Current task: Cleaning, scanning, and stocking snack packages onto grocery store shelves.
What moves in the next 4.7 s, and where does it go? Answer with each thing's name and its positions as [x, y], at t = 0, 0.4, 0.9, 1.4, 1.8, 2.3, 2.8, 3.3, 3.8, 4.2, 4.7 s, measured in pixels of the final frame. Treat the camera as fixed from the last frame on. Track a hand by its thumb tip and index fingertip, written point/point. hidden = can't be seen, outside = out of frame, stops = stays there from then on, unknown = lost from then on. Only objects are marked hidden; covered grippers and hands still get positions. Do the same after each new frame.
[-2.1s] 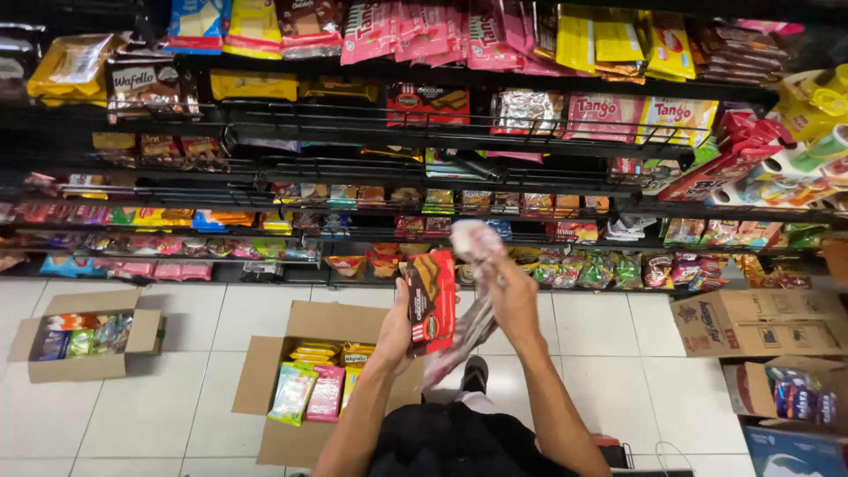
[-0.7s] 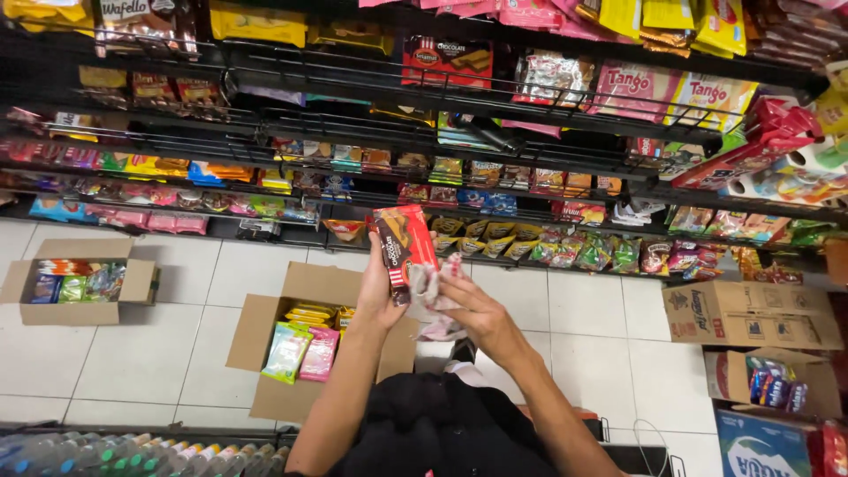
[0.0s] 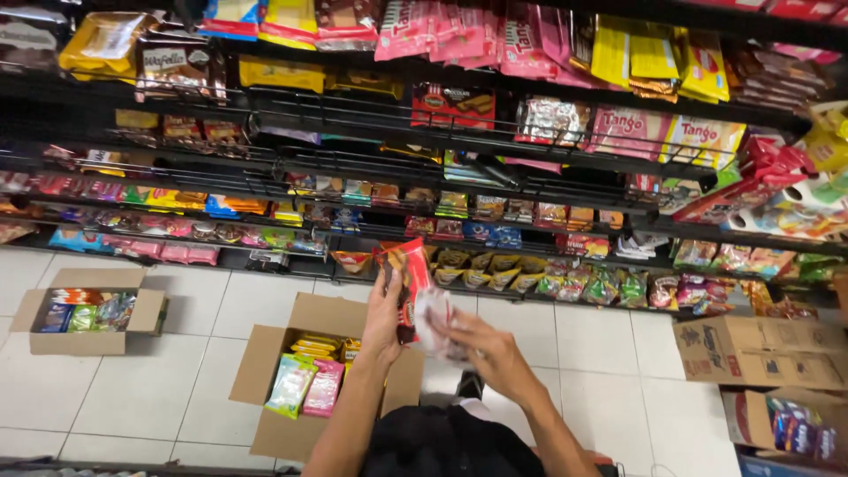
red chocolate wafer pack: [408, 285] [433, 292] [445, 335] [428, 295] [415, 301] [415, 308] [431, 305] [423, 286] [464, 288] [425, 286] [392, 253]
white cloth with red stripes: [437, 322] [430, 325] [437, 304] [422, 327] [417, 331] [437, 346] [449, 341] [443, 369] [323, 347] [367, 390] [364, 379]
black barcode scanner: [488, 170] [488, 170] [488, 170] [488, 170] [488, 170] [488, 170] [488, 170] [488, 170] [488, 170] [488, 170] [495, 225]
left hand: [396, 270]/[404, 257] [428, 296]/[442, 285] [429, 312]/[449, 308] [398, 277]/[443, 277] [381, 279]/[426, 275] [383, 282]/[429, 276] [419, 286]/[441, 285] [407, 265]/[429, 254] [431, 262]/[470, 260] [395, 261]/[432, 254] [378, 256]/[379, 236]
right hand: [472, 348]/[442, 324] [463, 337]/[440, 312] [463, 334]/[443, 308] [444, 360]/[426, 347] [441, 368]/[419, 350] [460, 363]/[440, 341] [478, 367]/[458, 349] [472, 356]/[463, 320] [359, 363]/[338, 308] [485, 183]/[498, 147] [511, 266]/[522, 238]

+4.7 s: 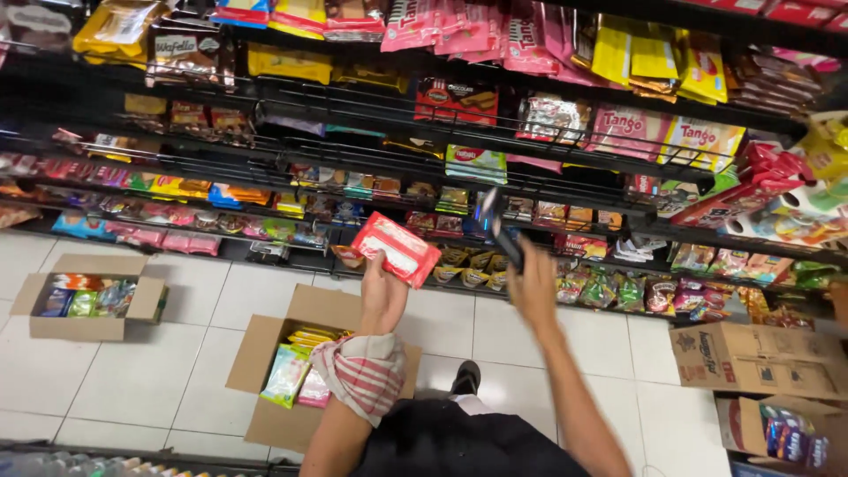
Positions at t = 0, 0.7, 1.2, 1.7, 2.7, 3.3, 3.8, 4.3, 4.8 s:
red chocolate wafer pack: [395, 249] [388, 241] [402, 248] [404, 248] [392, 257] [401, 279] [416, 258] [436, 251] [467, 63]
white cloth with red stripes: [362, 372] [366, 376] [372, 382] [372, 382] [366, 385] [366, 383] [386, 372] [378, 375] [392, 370]
black barcode scanner: [497, 223] [444, 312] [449, 306] [451, 307] [478, 232] [490, 145] [487, 136] stops
left hand: [381, 251]/[383, 232] [384, 258]/[384, 247] [394, 263]/[392, 250] [398, 264]/[397, 252] [381, 270]/[385, 260] [393, 284]/[407, 262] [407, 265]/[427, 260] [412, 258]/[454, 256] [404, 278]/[439, 272]
right hand: [511, 267]/[523, 239] [429, 334]/[438, 330] [434, 328]/[440, 330] [436, 329]/[442, 330] [471, 260]/[488, 244] [485, 156]/[499, 131] [464, 194]/[471, 165] [463, 247]/[458, 231] [497, 79]/[495, 54]

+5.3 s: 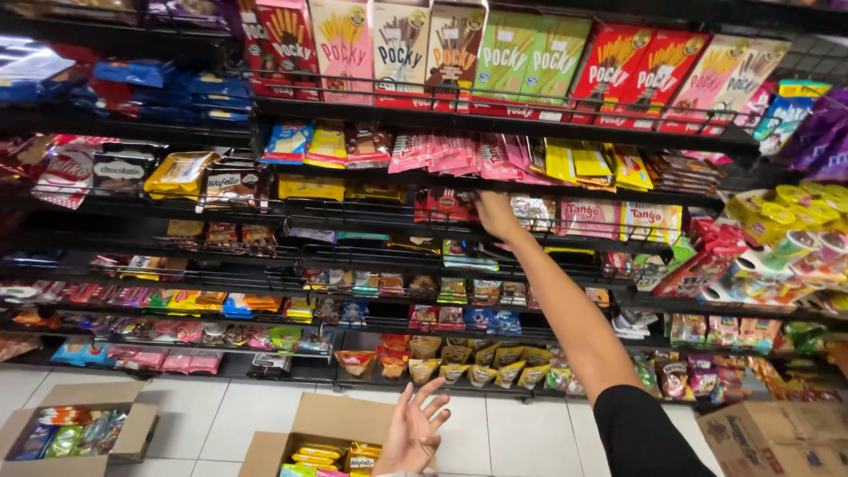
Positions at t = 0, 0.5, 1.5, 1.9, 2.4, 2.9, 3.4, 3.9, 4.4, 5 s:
red chocolate wafer pack: [448, 205] [450, 200] [443, 210] [419, 228] stops
yellow Wafello wafer pack: [364, 457] [364, 457] [364, 457] [364, 457] [364, 457] [364, 457] outside [319, 466] [375, 442] [417, 388]
left hand: [410, 385]/[440, 378] [407, 381]/[436, 375] [404, 393]/[430, 387] [376, 403]/[400, 395] [357, 441]/[377, 431] outside outside outside [326, 434]/[369, 431] [389, 390]/[405, 377]
right hand: [478, 197]/[473, 186] [457, 201]/[458, 178] [454, 208]/[464, 201] [422, 382]/[419, 361] outside/[385, 469] outside outside [333, 452]/[334, 446] [368, 414]/[355, 407] outside/[290, 461]

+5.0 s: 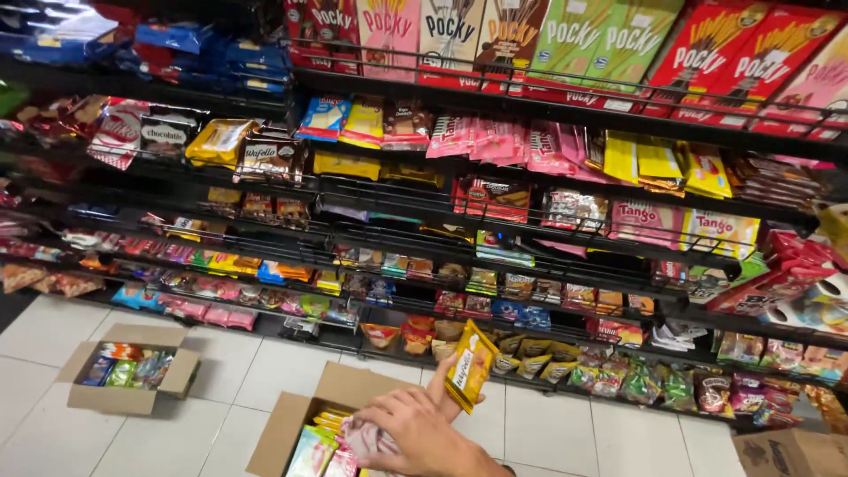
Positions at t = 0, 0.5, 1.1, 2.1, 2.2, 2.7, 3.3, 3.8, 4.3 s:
white cloth with red stripes: [371, 440] [435, 399] [509, 352] [463, 334] [482, 334] [493, 332] [436, 367] [437, 382] [481, 335]
yellow Wafello wafer pack: [470, 366] [467, 367] [458, 342] [469, 367] [466, 370] [464, 369] [450, 343] [447, 352] [462, 370]
left hand: [444, 364]/[460, 353] [440, 366]/[469, 359] [430, 356]/[456, 323] [447, 363]/[462, 344] [448, 362]/[463, 338] [438, 363]/[460, 344] [420, 350]/[449, 340] [418, 364]/[447, 352] [447, 365]/[455, 344]

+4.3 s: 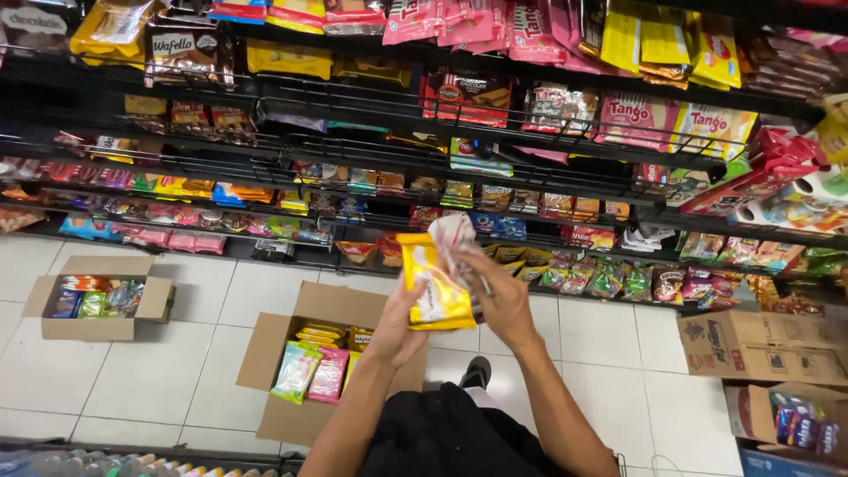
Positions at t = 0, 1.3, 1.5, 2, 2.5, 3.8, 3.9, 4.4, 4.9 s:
white cloth with red stripes: [456, 245] [438, 260] [435, 264] [452, 266] [430, 281] [436, 333] [437, 329] [385, 384] [361, 380]
yellow Wafello wafer pack: [436, 281] [436, 298] [434, 304] [436, 291] [421, 247] [385, 263] [368, 260] [419, 258] [393, 276]
left hand: [419, 279]/[428, 255] [418, 285]/[432, 265] [416, 286]/[433, 269] [407, 283]/[437, 276] [386, 253]/[431, 240] [352, 261]/[388, 243] [339, 259]/[376, 238] [400, 262]/[416, 241] [363, 271]/[395, 254]
right hand: [467, 278]/[463, 255] [449, 279]/[447, 259] [453, 278]/[448, 257] [462, 276]/[458, 257] [435, 316]/[422, 302] [450, 310]/[441, 290] [447, 313]/[435, 295] [323, 369]/[301, 335] [497, 164]/[508, 141]

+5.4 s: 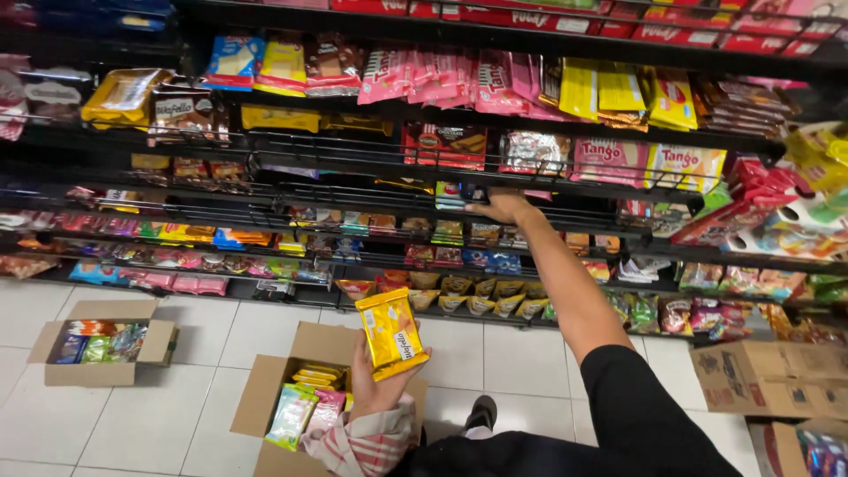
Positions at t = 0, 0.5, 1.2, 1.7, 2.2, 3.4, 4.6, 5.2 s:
white cloth with red stripes: [364, 440] [359, 433] [309, 402] [324, 392] [326, 419] [371, 393] hidden hidden
black barcode scanner: [474, 196] [490, 199] [458, 311] [432, 348] [477, 237] [463, 194] hidden hidden
yellow Wafello wafer pack: [392, 334] [389, 320] [391, 329] [399, 344] [396, 336] [381, 297] [353, 103] [380, 95]
left hand: [361, 330]/[392, 312] [356, 321]/[387, 302] [365, 305]/[406, 316] [389, 312]/[419, 324] [380, 330]/[401, 325] [384, 296]/[406, 282] [411, 337]/[437, 333] unknown
right hand: [466, 210]/[479, 181] [479, 210]/[490, 186] [463, 331]/[470, 325] [441, 371]/[443, 353] [477, 261]/[490, 241] [386, 315]/[397, 270] [389, 115]/[375, 91] [398, 99]/[394, 90]

